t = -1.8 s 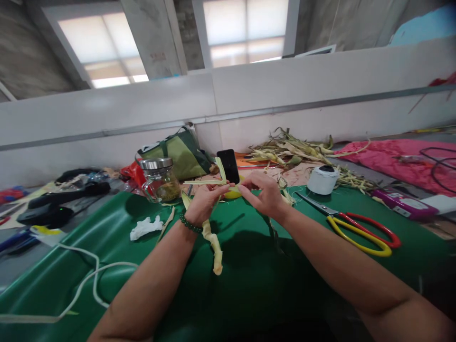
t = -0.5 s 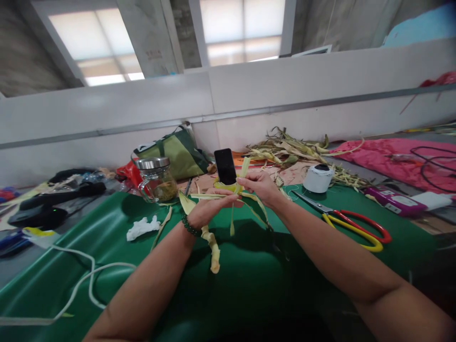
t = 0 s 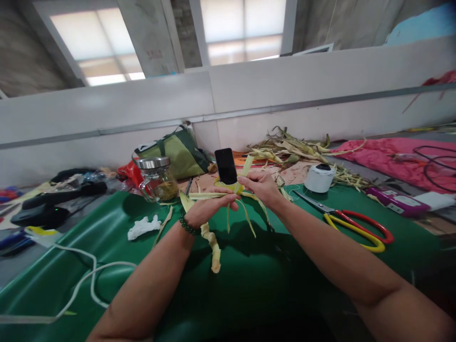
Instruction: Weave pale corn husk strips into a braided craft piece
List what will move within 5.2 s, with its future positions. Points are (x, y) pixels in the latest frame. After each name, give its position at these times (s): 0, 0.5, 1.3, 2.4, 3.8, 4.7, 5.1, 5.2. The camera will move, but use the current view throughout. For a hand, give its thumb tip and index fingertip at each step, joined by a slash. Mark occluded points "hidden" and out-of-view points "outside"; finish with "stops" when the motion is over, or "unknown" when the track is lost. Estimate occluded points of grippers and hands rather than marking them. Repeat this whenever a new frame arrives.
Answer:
braided pale corn husk strips: (237, 192) (233, 180) (232, 185) (234, 197) stops
right hand: (237, 178)/(249, 190) (238, 176)/(240, 182) (232, 186)/(233, 187) (240, 194)/(237, 197) (234, 204)/(234, 206) (231, 205)/(238, 207) (235, 209)/(245, 215) (235, 211)/(245, 216)

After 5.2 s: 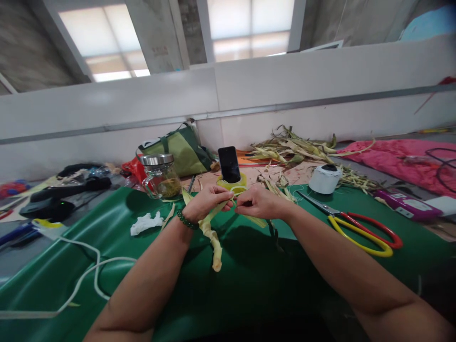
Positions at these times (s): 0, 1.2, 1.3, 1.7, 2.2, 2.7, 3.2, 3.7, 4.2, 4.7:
braided pale corn husk strips: (234, 197) (233, 188) (234, 187) (233, 188) (231, 190) (230, 185) (232, 187) (229, 187) (234, 190) (234, 198)
left hand: (241, 193)/(234, 201) (240, 188)/(235, 186) (241, 186)/(236, 185) (239, 185)/(235, 184) (237, 182)/(234, 185) (226, 172)/(232, 184) (236, 188)/(234, 192) (228, 178)/(231, 190) (238, 195)/(239, 195) (241, 200)/(237, 206)
right hand: (237, 210)/(248, 216) (228, 195)/(232, 197) (230, 193)/(235, 195) (230, 198)/(235, 208) (229, 200)/(236, 210) (234, 187)/(241, 185) (234, 193)/(237, 196) (238, 191)/(237, 193) (234, 191)/(233, 188) (239, 195)/(239, 198)

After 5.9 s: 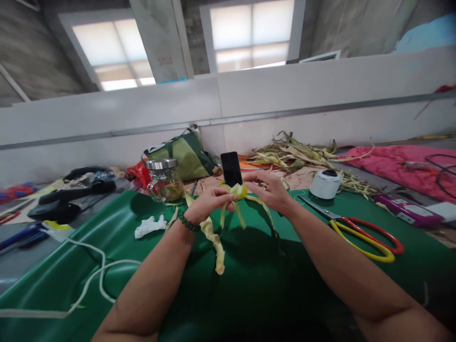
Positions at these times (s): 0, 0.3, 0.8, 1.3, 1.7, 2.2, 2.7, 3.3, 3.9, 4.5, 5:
braided pale corn husk strips: (237, 193) (236, 203) (225, 194) (234, 191) (236, 191) (235, 190) (231, 191) (239, 192) (234, 194) (238, 193) (238, 190)
left hand: (239, 196)/(238, 202) (240, 206)/(236, 213) (225, 189)/(224, 197) (241, 197)/(237, 202) (244, 196)/(244, 193) (239, 190)/(239, 188) (241, 194)/(240, 191) (245, 198)/(244, 197) (235, 193)/(233, 189) (242, 197)/(239, 197) (245, 194)/(241, 199)
right hand: (244, 186)/(240, 184) (240, 202)/(239, 205) (249, 188)/(245, 192) (237, 194)/(236, 199) (239, 193)/(240, 203) (237, 196)/(241, 203) (228, 207)/(227, 211) (234, 188)/(243, 199) (242, 204)/(236, 203) (242, 197)/(245, 203) (240, 198)/(240, 200)

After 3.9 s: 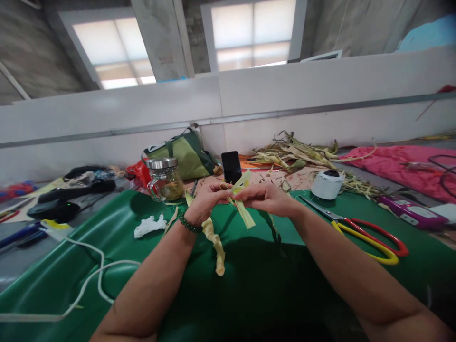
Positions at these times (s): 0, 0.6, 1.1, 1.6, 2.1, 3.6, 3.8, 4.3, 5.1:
left hand: (236, 193)/(234, 189) (243, 197)/(240, 198) (246, 194)/(241, 199) (243, 193)/(240, 199) (243, 200)/(240, 204) (230, 204)/(231, 206) (231, 204)/(232, 207) (234, 202)/(228, 172) (248, 213)/(244, 219)
right hand: (243, 204)/(237, 203) (243, 197)/(246, 203) (241, 199)/(241, 200) (248, 185)/(244, 191) (252, 201)/(243, 199) (242, 205)/(245, 211) (241, 203)/(244, 209) (242, 198)/(235, 196) (249, 180)/(241, 183)

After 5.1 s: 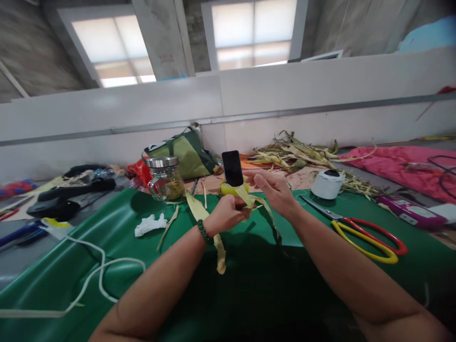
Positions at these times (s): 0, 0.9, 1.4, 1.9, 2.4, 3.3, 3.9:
braided pale corn husk strips: (244, 197) (240, 191) (239, 190) (237, 189) (226, 183) (233, 193) (245, 198)
left hand: (249, 212)/(245, 218) (249, 202)/(245, 205) (245, 192)/(241, 199) (245, 191)/(240, 198) (234, 182)/(231, 187) (239, 195)/(234, 197) (253, 208)/(250, 212)
right hand: (250, 179)/(242, 182) (247, 185)/(250, 191) (255, 170)/(261, 182) (237, 200)/(242, 206) (238, 204)/(249, 213) (246, 195)/(251, 204) (242, 190)/(245, 195)

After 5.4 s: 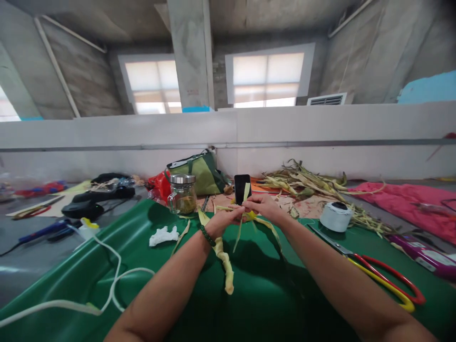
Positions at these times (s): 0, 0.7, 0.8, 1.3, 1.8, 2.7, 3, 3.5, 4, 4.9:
braided pale corn husk strips: (243, 209) (248, 207) (250, 206) (245, 209) (246, 211) (248, 210) (250, 211) stops
left hand: (248, 208)/(247, 210) (252, 204)/(251, 210) (256, 206)/(252, 210) (246, 199)/(247, 212) (250, 214)/(246, 214) (251, 207)/(249, 210) (254, 213)/(251, 213) (255, 211)/(252, 214) (253, 210)/(254, 217) (253, 216)/(253, 218)
right hand: (240, 202)/(243, 208) (250, 196)/(252, 202) (250, 196)/(252, 202) (246, 202)/(251, 211) (253, 218)/(259, 222) (252, 215)/(252, 217) (253, 214)/(255, 218) (253, 215)/(259, 220) (252, 210)/(246, 206) (251, 213)/(256, 216)

